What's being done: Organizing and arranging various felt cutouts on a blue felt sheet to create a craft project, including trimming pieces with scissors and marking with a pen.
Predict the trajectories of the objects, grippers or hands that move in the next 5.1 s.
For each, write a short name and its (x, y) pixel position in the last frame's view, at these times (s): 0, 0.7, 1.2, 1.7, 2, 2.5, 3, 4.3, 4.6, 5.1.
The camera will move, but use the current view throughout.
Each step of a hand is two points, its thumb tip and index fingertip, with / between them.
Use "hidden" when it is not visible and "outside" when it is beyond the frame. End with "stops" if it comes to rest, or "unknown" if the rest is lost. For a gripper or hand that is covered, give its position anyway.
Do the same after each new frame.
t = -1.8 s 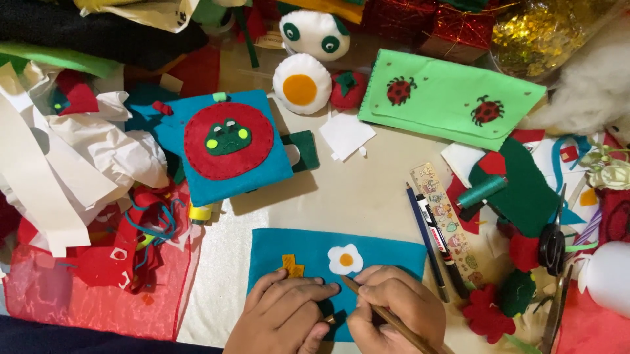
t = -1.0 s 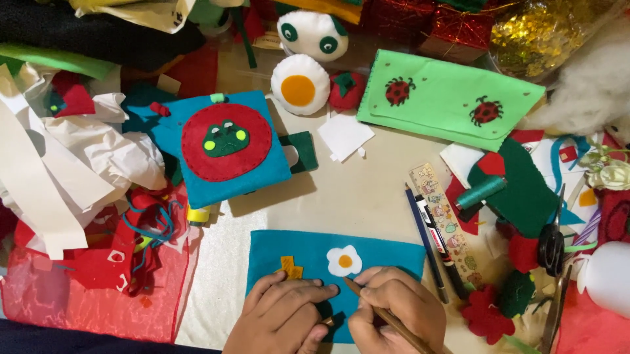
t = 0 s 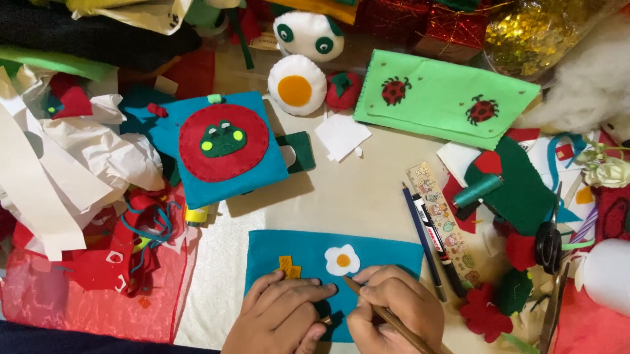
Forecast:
brown pen: (390, 317) (391, 317) (394, 315) (455, 283) (488, 297) (431, 318) (400, 323) (398, 323) (399, 323) (403, 323)
brown pen cap: (326, 320) (326, 319) (326, 319) (316, 325) (320, 331) (333, 335) (336, 321) stops
left hand: (324, 323)/(318, 322) (325, 322)/(318, 322) (325, 323)/(320, 319) (315, 332)/(313, 328) (323, 337)/(313, 328) (333, 341)/(325, 328) (338, 326)/(318, 323) stops
right hand: (366, 293)/(369, 298) (368, 294)/(371, 293) (372, 293)/(373, 296) (430, 282)/(435, 266) (477, 274)/(460, 287) (406, 294)/(397, 302) (370, 293)/(372, 296) (369, 292)/(370, 299) (369, 292)/(371, 299) (372, 292)/(375, 294)

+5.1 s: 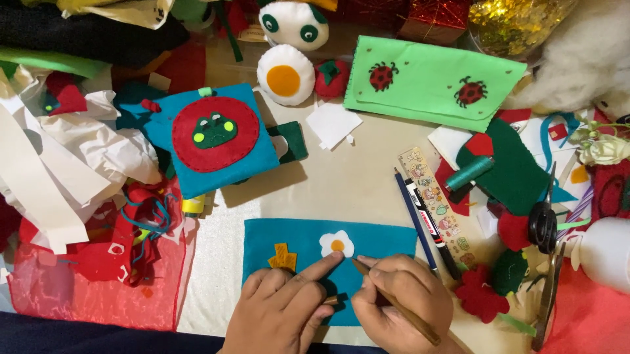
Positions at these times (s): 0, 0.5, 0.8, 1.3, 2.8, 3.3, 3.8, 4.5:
brown pen: (397, 302) (396, 298) (420, 283) (422, 326) (429, 291) (503, 158) stops
brown pen cap: (331, 300) (331, 299) (326, 310) (333, 318) hidden hidden hidden hidden
blue felt sheet with food cutouts: (329, 272) (329, 272) (329, 272) (329, 272) (329, 272) (331, 273) (336, 258) (335, 257)
left hand: (334, 307)/(316, 306) (333, 307)/(316, 306) (326, 317)/(313, 314) (331, 325)/(321, 319) outside/(319, 300) (266, 261)/(247, 229) (253, 246)/(268, 218) (322, 289)/(318, 228)
right hand: (366, 274)/(369, 276) (369, 272)/(372, 275) (401, 274)/(395, 269) (386, 319)/(397, 326) (393, 296)/(392, 300) (411, 259)/(395, 225) (407, 241)/(391, 232) (331, 287)/(346, 226)

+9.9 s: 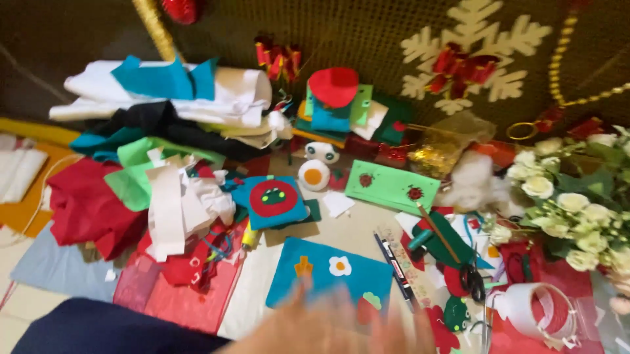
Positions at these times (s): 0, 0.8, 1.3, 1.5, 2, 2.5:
blue felt pouch with frog on red circle: (274, 201) (234, 158) (275, 197) stops
dark green felt pouch with lime heart: hidden hidden hidden hidden (205, 186) (223, 203)
left hand: (341, 344)/(350, 288) (220, 221)/(225, 185) (215, 222)/(206, 210) (237, 226)/(223, 208) (184, 188)/(182, 190) (213, 204)/(182, 187)
right hand: (322, 345)/(359, 294) (344, 345)/(351, 301) stops

